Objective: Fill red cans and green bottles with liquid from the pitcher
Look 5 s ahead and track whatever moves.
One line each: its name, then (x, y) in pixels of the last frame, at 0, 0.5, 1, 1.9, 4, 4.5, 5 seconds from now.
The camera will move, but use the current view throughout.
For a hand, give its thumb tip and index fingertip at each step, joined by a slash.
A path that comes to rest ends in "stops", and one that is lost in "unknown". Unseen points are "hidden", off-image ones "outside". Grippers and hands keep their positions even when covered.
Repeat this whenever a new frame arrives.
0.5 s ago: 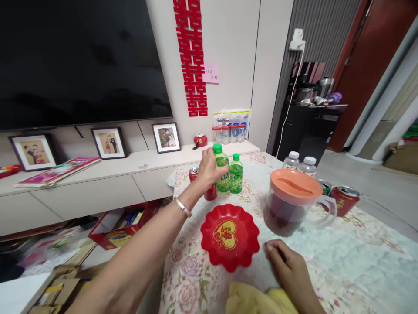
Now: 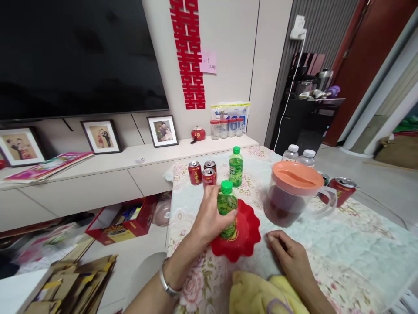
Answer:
green bottle cap: (227, 186) (228, 191) (226, 190) (266, 240) (261, 248) stops
clear pitcher with orange lid: (290, 195) (290, 195) (290, 195) (290, 195) (273, 208) stops
left hand: (231, 210)/(227, 192) (233, 215)/(227, 193) (234, 217)/(228, 192) (233, 216)/(226, 193) (236, 220)/(226, 195) stops
right hand: (268, 236)/(266, 243) (247, 204)/(248, 203) (225, 194)/(228, 196) (263, 240)/(264, 239) (301, 181)/(312, 197) (298, 180)/(312, 196) (300, 179)/(310, 192)

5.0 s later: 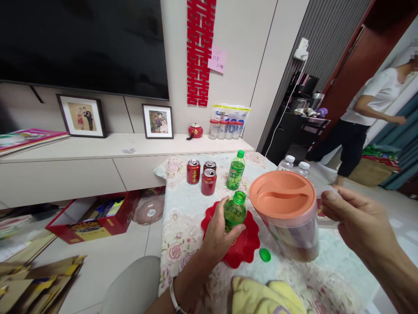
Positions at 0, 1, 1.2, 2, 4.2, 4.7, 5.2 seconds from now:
clear pitcher with orange lid: (288, 215) (289, 210) (289, 210) hidden hidden hidden (294, 200)
right hand: (321, 192)/(321, 203) (315, 183)/(317, 193) (316, 183)/(321, 196) unknown

